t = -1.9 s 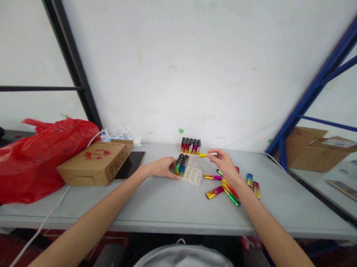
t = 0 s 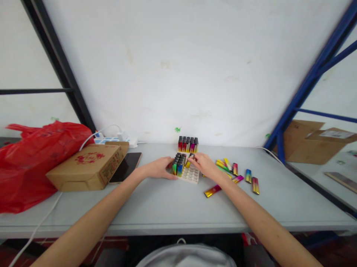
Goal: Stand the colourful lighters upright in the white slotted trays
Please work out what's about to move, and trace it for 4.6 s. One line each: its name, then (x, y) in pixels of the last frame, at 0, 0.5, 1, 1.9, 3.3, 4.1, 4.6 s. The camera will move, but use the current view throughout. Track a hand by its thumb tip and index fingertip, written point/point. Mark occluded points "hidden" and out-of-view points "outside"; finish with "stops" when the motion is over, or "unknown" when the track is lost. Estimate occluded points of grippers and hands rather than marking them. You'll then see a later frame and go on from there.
purple-gold lighter: (211, 175) (211, 175) (211, 175) (211, 175) (204, 151) (201, 154) (194, 159)
green-gold lighter: hidden hidden (232, 194) (210, 180) stops
right hand: (186, 159)/(192, 164) (187, 159)/(188, 159) (229, 187)/(229, 189) (219, 179)/(218, 174) (203, 142)/(201, 147) (195, 152)/(199, 159) (191, 155)/(194, 162)

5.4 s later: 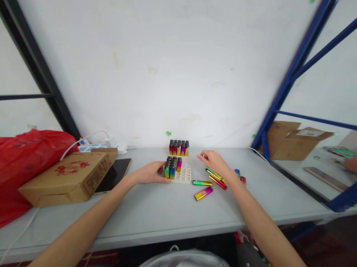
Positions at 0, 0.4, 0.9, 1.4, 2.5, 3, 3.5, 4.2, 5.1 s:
green-gold lighter: hidden hidden (203, 165) (196, 159) (186, 169) (181, 169) (178, 167) stops
purple-gold lighter: (209, 167) (209, 167) (209, 167) (209, 167) (209, 167) (209, 167) (209, 167) (206, 162) (193, 157)
right hand: (197, 157)/(200, 161) (207, 172)/(207, 170) (197, 157)/(200, 157) (190, 158)/(193, 165) (182, 163)/(189, 171) (180, 168)/(183, 172) (188, 163)/(191, 168) (202, 164)/(207, 168) (189, 158)/(190, 161)

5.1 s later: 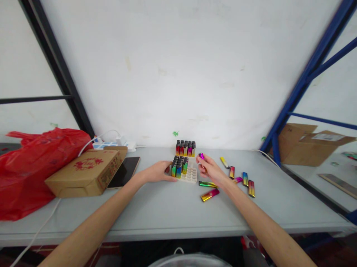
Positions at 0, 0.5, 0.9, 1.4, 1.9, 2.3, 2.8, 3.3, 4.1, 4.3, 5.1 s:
purple-gold lighter: (202, 159) (202, 163) (201, 160) (193, 169) (185, 169) (185, 170) (185, 170) (185, 170) (185, 170) (185, 170) hidden
silver-gold lighter: (224, 162) (224, 162) (224, 162) (224, 162) (224, 162) (217, 158) (209, 155) (199, 165) (200, 163) (198, 165) (185, 173)
right hand: (196, 158)/(197, 162) (195, 160)/(204, 169) (196, 157)/(200, 165) (188, 166)/(196, 175) (182, 172)/(187, 173) (211, 157)/(212, 160) (210, 158)/(210, 156) (197, 156)/(196, 160) (193, 161)/(199, 169) (191, 164)/(197, 171) (182, 170)/(186, 174)

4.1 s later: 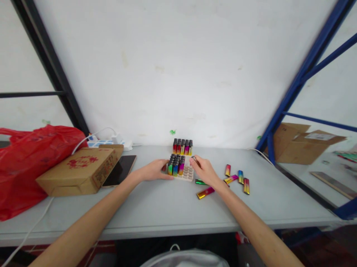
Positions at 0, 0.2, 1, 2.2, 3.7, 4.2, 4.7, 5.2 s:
silver-gold lighter: (196, 161) (194, 163) (182, 171) stops
green-gold lighter: (209, 172) (209, 172) (209, 172) (205, 161) (193, 161) (189, 161) stops
right hand: (190, 160)/(196, 167) (188, 162)/(193, 170) (179, 168)/(183, 172) (205, 163)/(205, 161) (193, 153)/(188, 164) (191, 159)/(190, 156) (190, 161)/(188, 156) (197, 158)/(195, 157)

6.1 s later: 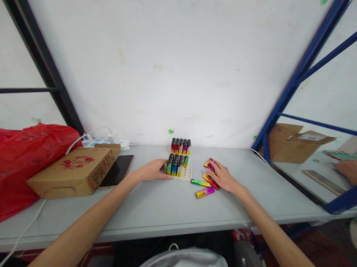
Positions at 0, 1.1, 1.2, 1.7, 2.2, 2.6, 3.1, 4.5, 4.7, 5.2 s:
purple-gold lighter: hidden (210, 160) (209, 159) (204, 149) (201, 157) (202, 158) (194, 168) (186, 162) stops
pink-gold lighter: (208, 163) (200, 158) stops
right hand: (208, 170)/(207, 162) (206, 160)/(212, 162) (205, 161)/(210, 162) (200, 145)/(201, 148) (194, 153)/(200, 164) (195, 154)/(200, 164) (189, 160)/(194, 170) (200, 162)/(202, 166) (208, 154)/(207, 156) (217, 152)/(215, 152)

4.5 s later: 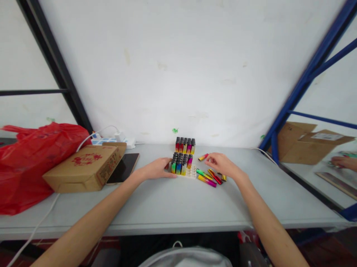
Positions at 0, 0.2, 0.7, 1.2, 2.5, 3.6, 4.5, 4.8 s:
red-gold lighter: (224, 177) (224, 177) (224, 177) (225, 172) (205, 157) (191, 165) stops
blue-gold lighter: (221, 166) (221, 166) (221, 166) (221, 166) (221, 166) (221, 166) (214, 160) (210, 156)
right hand: (204, 162)/(207, 165) (213, 153)/(212, 155) (222, 151)/(220, 151) (223, 173)/(221, 163) (198, 154)/(202, 162) (189, 165)/(195, 169) (208, 151)/(208, 150) (207, 147)/(204, 152)

